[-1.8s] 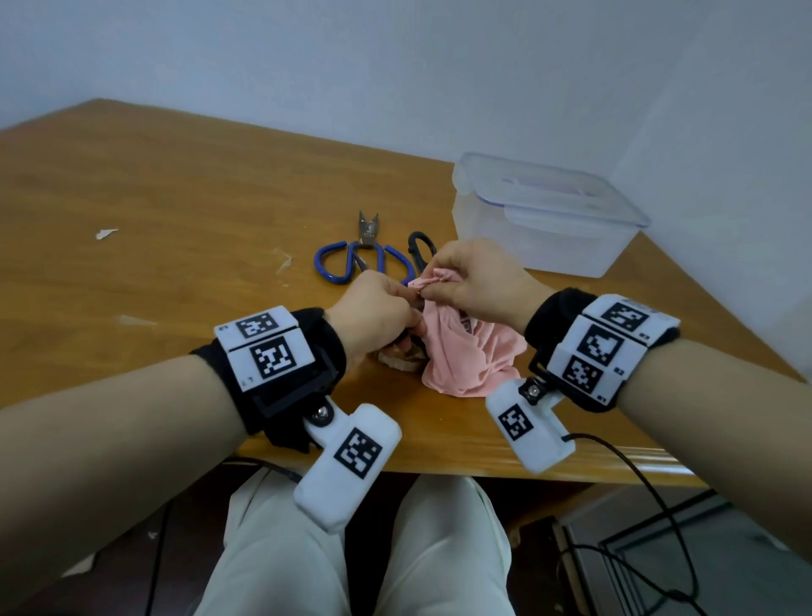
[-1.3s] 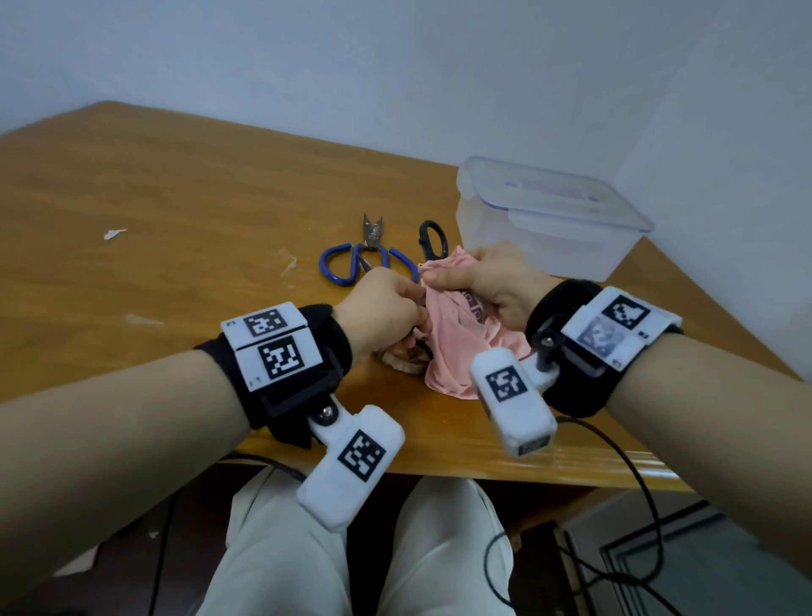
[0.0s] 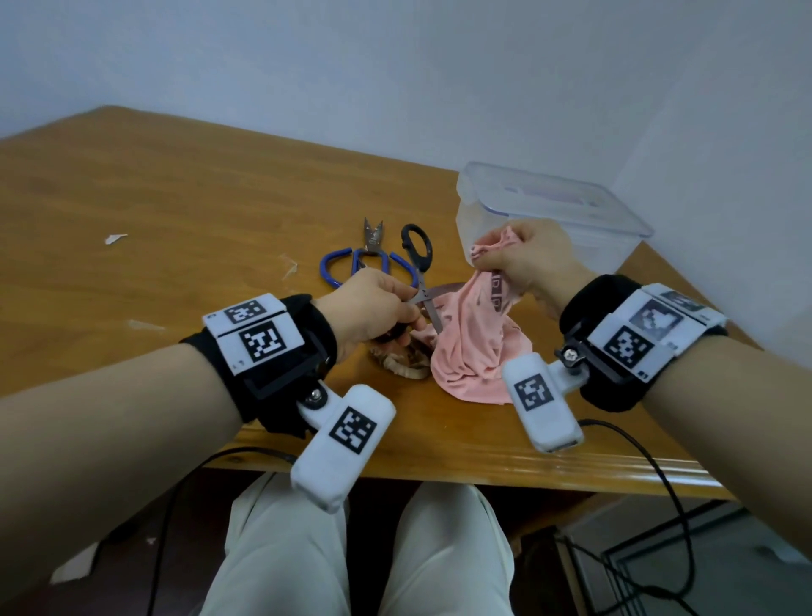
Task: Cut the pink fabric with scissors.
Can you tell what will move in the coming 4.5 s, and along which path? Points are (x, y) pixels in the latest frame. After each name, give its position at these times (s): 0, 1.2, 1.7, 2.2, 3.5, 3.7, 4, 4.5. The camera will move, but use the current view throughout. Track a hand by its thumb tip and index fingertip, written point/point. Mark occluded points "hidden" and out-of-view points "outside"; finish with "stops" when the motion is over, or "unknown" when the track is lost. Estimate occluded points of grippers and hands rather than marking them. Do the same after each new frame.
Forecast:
small black-handled scissors: (421, 293) (418, 263) (427, 279) (420, 294) (410, 258) (407, 256) (411, 259) (415, 269)
left hand: (413, 311)/(410, 292) (414, 317)/(433, 315) (426, 318)/(433, 297) (411, 323)/(424, 308) (405, 329)/(438, 304) (401, 324)/(435, 297) (404, 327)/(438, 299) (400, 326)/(436, 292)
right hand: (473, 261)/(475, 250) (421, 289)/(419, 280) (429, 284)/(437, 259) (448, 271)/(445, 260) (413, 278)/(422, 276) (407, 277)/(412, 285) (417, 274)/(427, 277) (431, 270)/(437, 272)

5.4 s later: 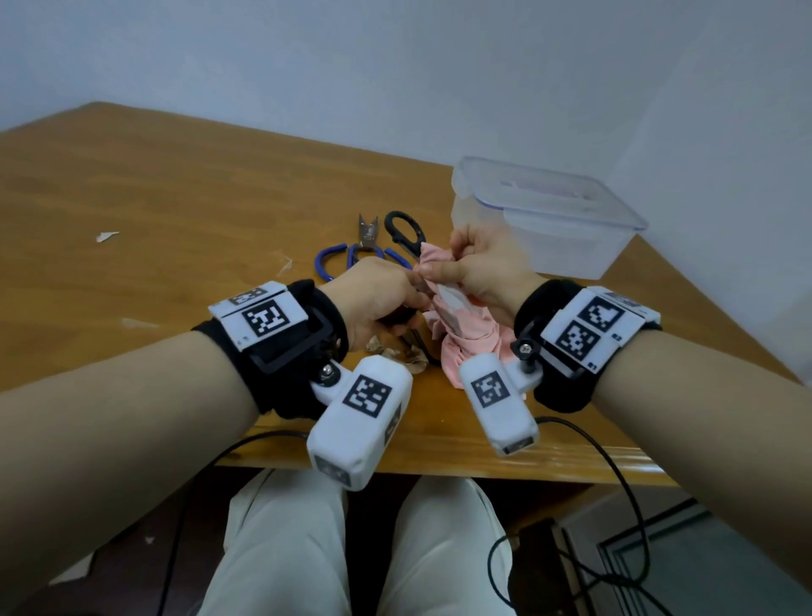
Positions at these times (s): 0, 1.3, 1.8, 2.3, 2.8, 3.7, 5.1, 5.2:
left hand: (418, 306)/(431, 296) (419, 283)/(431, 283) (417, 286)/(424, 284) (416, 290)/(420, 277) (418, 290)/(426, 284) (422, 292)/(434, 297) (405, 268)/(413, 265) (410, 269)/(412, 262)
right hand: (417, 275)/(447, 250) (425, 263)/(441, 257) (431, 277)/(443, 259) (431, 291)/(439, 267) (432, 289)/(435, 272) (428, 278)/(433, 265) (461, 238)/(460, 259) (449, 244)/(444, 257)

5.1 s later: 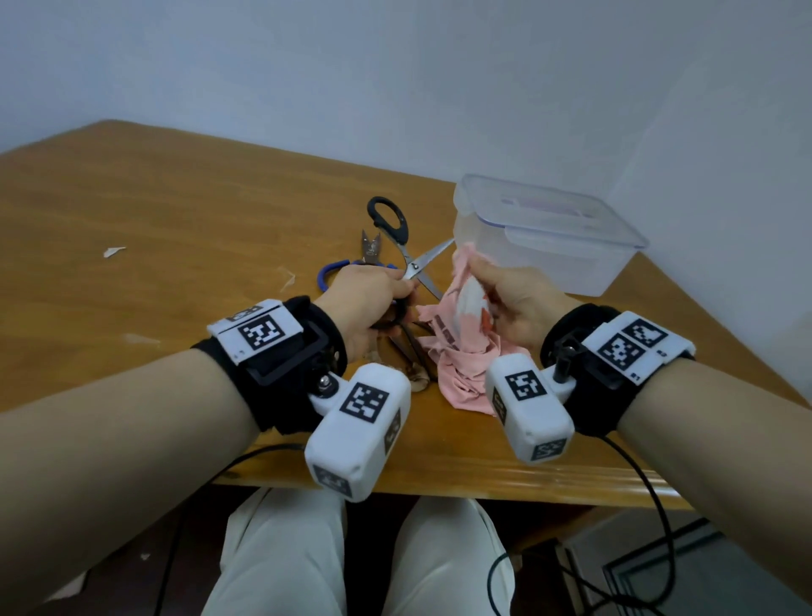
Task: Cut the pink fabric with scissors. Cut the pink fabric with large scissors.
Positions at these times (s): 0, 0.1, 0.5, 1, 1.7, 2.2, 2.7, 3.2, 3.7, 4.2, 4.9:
pink fabric: (464, 335) (461, 335) (457, 336) (465, 342) (475, 351) (478, 343) (474, 343) (477, 355) stops
small black-handled scissors: (412, 267) (418, 269) (425, 272) (427, 272) (382, 251) (396, 252) (407, 256) (419, 239) (463, 250) (504, 278) (533, 286)
left hand: (407, 286)/(414, 283) (412, 287)/(414, 280) (424, 296)/(426, 287) (422, 289)/(422, 280) (381, 266)/(392, 266) (387, 270)/(406, 268) (393, 278)/(414, 274) (419, 265)/(421, 248) (431, 232)/(412, 249) (504, 286)/(494, 265) (514, 313)/(532, 299)
right hand: (463, 257)/(462, 277) (451, 263)/(445, 275) (425, 284)/(421, 281) (432, 289)/(431, 291) (459, 313)/(465, 318) (482, 288)/(477, 287) (469, 295)/(471, 298) (454, 271)/(459, 289) (486, 288)/(478, 290) (497, 254)/(477, 282) (550, 281)/(524, 290)

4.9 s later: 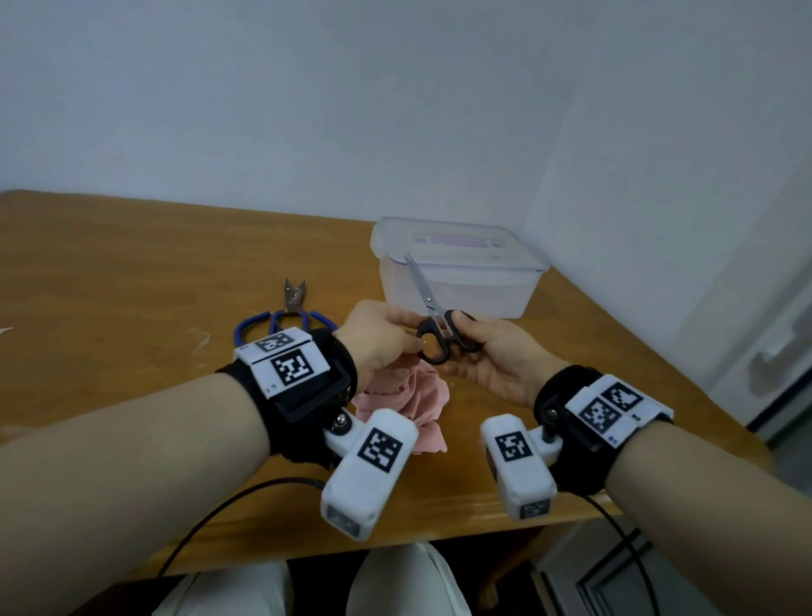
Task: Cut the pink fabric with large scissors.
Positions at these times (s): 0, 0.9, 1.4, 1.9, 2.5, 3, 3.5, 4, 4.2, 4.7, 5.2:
pink fabric: (409, 396) (409, 396) (400, 383) (401, 361) (392, 368) (392, 368) (392, 368) (392, 368) (392, 368) (385, 356) (381, 371)
small black-handled scissors: (439, 320) (499, 357) hidden hidden hidden hidden hidden hidden hidden hidden hidden
large iron scissors with wrapped handle: (282, 401) (282, 401) (282, 401) (282, 401) (282, 401) (274, 355) (287, 329) (278, 343) (275, 347) (285, 350) (297, 357)
left hand: (419, 349)/(433, 334) (386, 318)/(383, 328) (311, 310)/(317, 324) (291, 307)/(295, 330) (261, 324)/(262, 327) (261, 341)/(267, 342) (329, 346)/(319, 355) (320, 338)/(305, 350) (315, 340)/(290, 360) (326, 347)/(307, 366) (332, 355)/(317, 370)
right hand: (450, 314)/(429, 325) (510, 343)/(516, 349) (402, 326)/(417, 332) (407, 298)/(379, 300) (328, 349)/(340, 339) (335, 359)/(345, 356) (340, 333)/(342, 334) (343, 339)/(343, 335) (342, 339)/(341, 337) (360, 309)/(357, 321) (345, 349)/(346, 338)

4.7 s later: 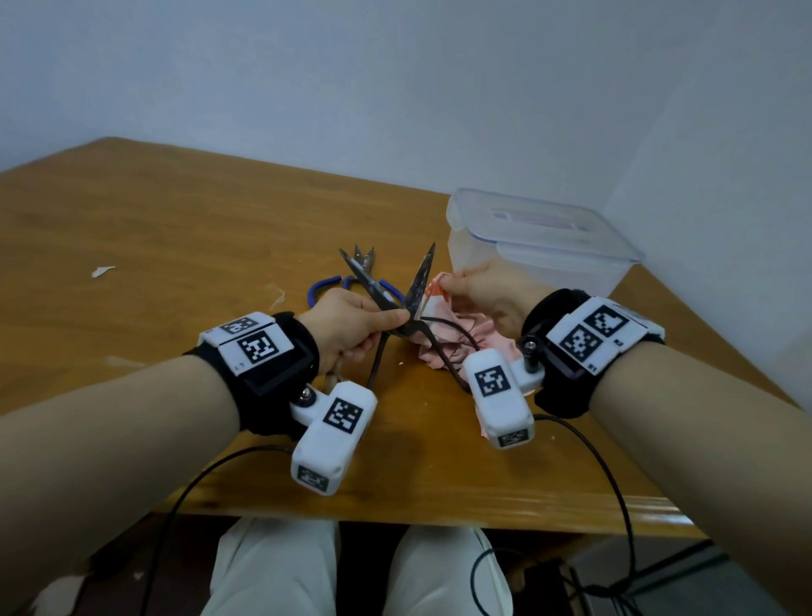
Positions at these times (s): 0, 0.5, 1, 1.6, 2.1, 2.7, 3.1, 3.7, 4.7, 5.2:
pink fabric: (459, 335) (456, 350) (457, 351) (454, 356) (457, 346) (466, 349) (460, 343) (453, 344) (456, 348) (450, 340)
large iron scissors with wrapped handle: (406, 321) (417, 329) (417, 330) (421, 331) (439, 311) (430, 315) (424, 314) (430, 321) stops
left hand: (405, 319)/(387, 336) (410, 328)/(395, 341) (412, 335)/(401, 341) (415, 308)/(414, 332) (416, 330)/(397, 315) (434, 320)/(415, 331) (429, 317)/(399, 334) (434, 325)/(412, 338) (438, 319)/(412, 337) (432, 325)/(412, 344)
right hand: (441, 283)/(435, 296) (424, 323)/(427, 312) (427, 307)/(433, 306) (424, 333)/(424, 323) (447, 307)/(450, 303) (437, 313)/(441, 292) (435, 290)/(440, 283) (420, 301)/(439, 290) (426, 283)/(438, 285) (435, 317)/(428, 305)

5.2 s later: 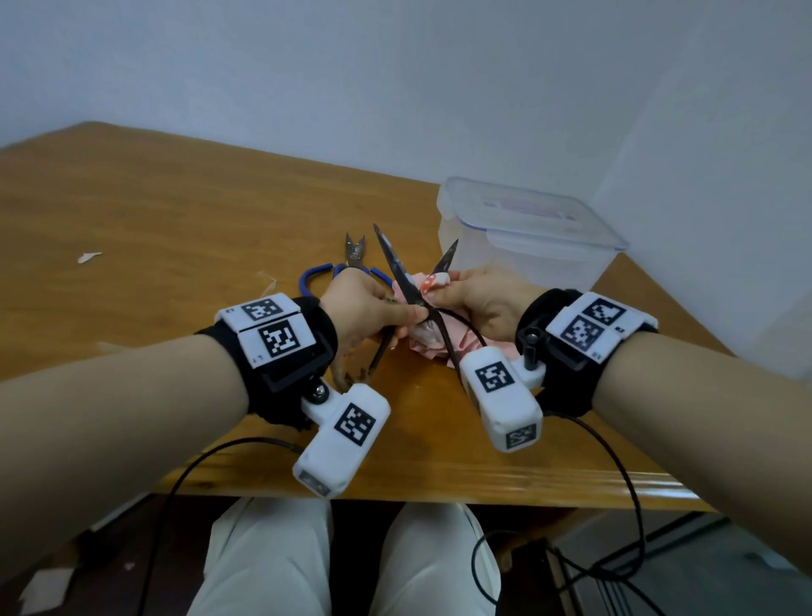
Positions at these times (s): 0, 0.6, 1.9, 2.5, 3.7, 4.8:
pink fabric: (440, 325) (440, 329) (440, 327) (438, 323) (461, 319) (477, 353)
large iron scissors with wrapped handle: (422, 305) (424, 312) (422, 305) (421, 304) (414, 315) (428, 333)
left hand: (423, 309)/(403, 328) (428, 319)/(411, 341) (432, 310)/(407, 332) (434, 309)/(409, 337) (427, 326)/(406, 341) (444, 345)/(420, 356)
right hand: (426, 302)/(419, 291) (426, 309)/(419, 301) (425, 306)/(413, 300) (412, 286)/(421, 291) (450, 266)/(454, 261) (431, 308)/(429, 301)

